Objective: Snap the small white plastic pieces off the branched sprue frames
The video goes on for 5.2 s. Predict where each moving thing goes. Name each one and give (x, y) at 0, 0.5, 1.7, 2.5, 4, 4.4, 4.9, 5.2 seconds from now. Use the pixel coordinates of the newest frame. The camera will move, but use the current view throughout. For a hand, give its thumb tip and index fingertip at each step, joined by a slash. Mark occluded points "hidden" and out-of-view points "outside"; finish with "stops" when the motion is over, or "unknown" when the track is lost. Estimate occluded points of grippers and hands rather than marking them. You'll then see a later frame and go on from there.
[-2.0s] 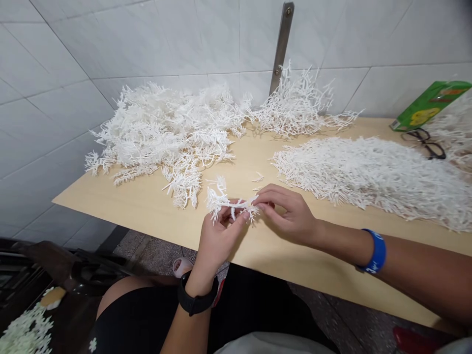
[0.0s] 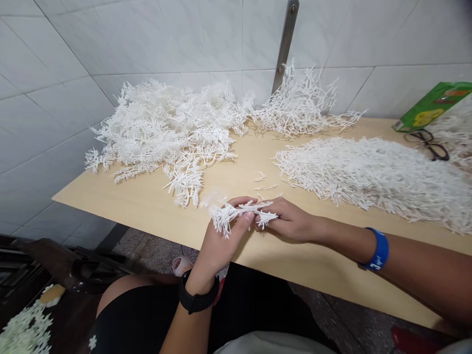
white branched plastic sprue: (240, 211) (237, 211) (204, 203) (231, 227) (210, 225) (221, 231) (223, 233) (211, 228)
left hand: (253, 214)/(257, 203) (249, 215)/(253, 203) (222, 196)/(234, 208) (253, 212)/(261, 201) (232, 200)/(245, 199) (244, 207)/(256, 193) (244, 206)/(260, 210) (226, 201)/(247, 203)
right hand: (255, 219)/(254, 232) (261, 215)/(275, 233) (257, 243)/(270, 253) (250, 207)/(254, 226) (264, 198)/(252, 192) (253, 214)/(253, 218) (252, 228)/(267, 242) (261, 210)/(261, 219)

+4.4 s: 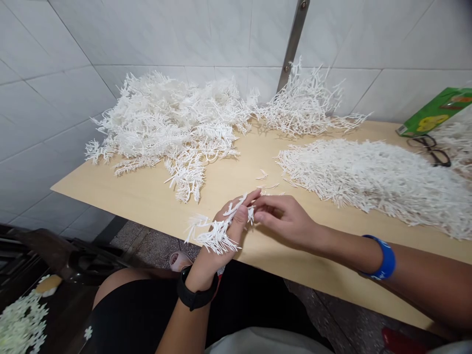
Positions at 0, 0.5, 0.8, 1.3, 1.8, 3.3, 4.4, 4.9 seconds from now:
white branched plastic sprue: (221, 227) (223, 230) (211, 224) (213, 227) (219, 230) (225, 230) (194, 211) (201, 215)
small white plastic piece: hidden hidden hidden hidden hidden hidden (253, 264) (263, 197)
left hand: (246, 204)/(258, 191) (246, 204)/(262, 208) (228, 197)/(249, 201) (234, 199)/(250, 187) (245, 207)/(262, 201) (246, 202)/(263, 208) (218, 193)/(240, 209) (216, 194)/(247, 194)
right hand: (255, 212)/(253, 216) (253, 225)/(268, 240) (263, 208)/(261, 217) (265, 188)/(262, 194) (248, 226)/(256, 239) (250, 231)/(265, 245) (255, 254)/(271, 265) (268, 191)/(255, 188)

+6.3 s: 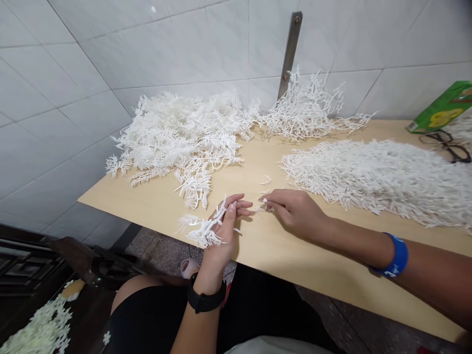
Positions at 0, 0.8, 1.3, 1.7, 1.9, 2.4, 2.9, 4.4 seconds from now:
white branched plastic sprue: (208, 225) (241, 229) (251, 232) (257, 209) (250, 210) (241, 219) (238, 219) (236, 217)
left hand: (235, 204)/(243, 198) (245, 217)/(246, 199) (249, 226)/(248, 200) (245, 225)/(259, 206) (281, 286)/(276, 219) (249, 214)/(266, 217) (240, 205)/(252, 223) (241, 206)/(252, 194)
right hand: (269, 204)/(264, 213) (252, 240)/(257, 242) (250, 247)/(259, 245) (271, 216)/(264, 240) (262, 220)/(261, 243) (254, 241)/(274, 264) (255, 253)/(263, 264) (254, 230)/(259, 226)

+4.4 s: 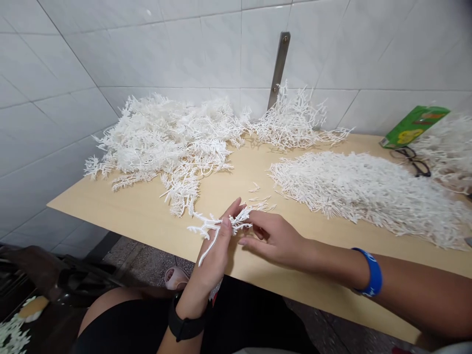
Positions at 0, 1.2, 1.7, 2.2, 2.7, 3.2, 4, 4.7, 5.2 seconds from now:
white branched plastic sprue: (221, 225) (223, 228) (219, 230) (199, 222) (214, 220) (225, 221) (205, 220) (208, 220) (238, 216)
left hand: (227, 214)/(239, 201) (225, 220)/(245, 201) (227, 224)/(236, 224) (215, 212)/(232, 236) (224, 213)/(235, 204) (239, 222)/(250, 213) (214, 209)/(230, 213) (219, 213)/(228, 207) (248, 228)/(240, 208)
right hand: (240, 239)/(245, 235) (232, 254)/(237, 250) (238, 258)/(254, 270) (250, 286)/(271, 292) (253, 207)/(271, 223) (239, 246)/(243, 246) (243, 225)/(249, 240) (261, 198)/(251, 184) (251, 220)/(242, 218)

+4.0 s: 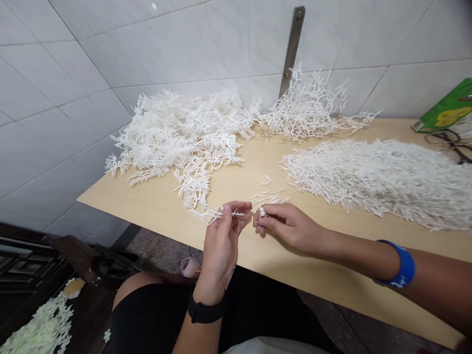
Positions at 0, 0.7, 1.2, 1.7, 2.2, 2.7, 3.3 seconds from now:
white branched plastic sprue: (219, 213) (222, 213) (252, 209) (250, 213) (248, 214) (251, 215) (223, 209)
left hand: (228, 203)/(243, 207) (232, 206)/(241, 201) (261, 221)/(253, 201) (262, 222)/(269, 212) (249, 216)/(264, 205) (253, 219)/(272, 217) (223, 203)/(238, 206)
right hand: (257, 219)/(263, 234) (274, 192)/(264, 178) (265, 213)/(255, 212) (257, 223)/(258, 232) (253, 241)/(254, 238) (254, 245)/(258, 247) (262, 232)/(267, 249)

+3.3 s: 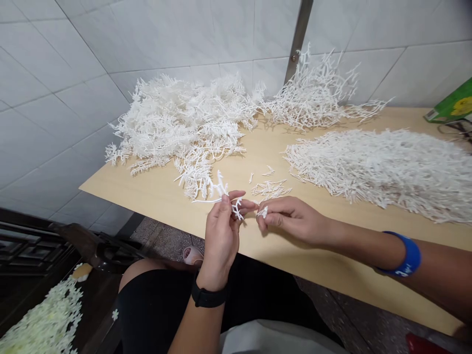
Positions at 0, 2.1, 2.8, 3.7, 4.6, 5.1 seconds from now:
white branched plastic sprig: hidden (195, 184) (195, 184) (259, 180) (244, 190) (249, 197)
left hand: (224, 192)/(239, 195) (251, 208)/(250, 191) (282, 228)/(286, 223) (242, 202)/(229, 185) (243, 203)/(239, 191) (244, 207)/(250, 205)
right hand: (262, 221)/(267, 237) (361, 20)/(315, 1) (215, 181)/(200, 173) (243, 197)/(254, 211) (244, 208)/(237, 220) (243, 196)/(250, 211)

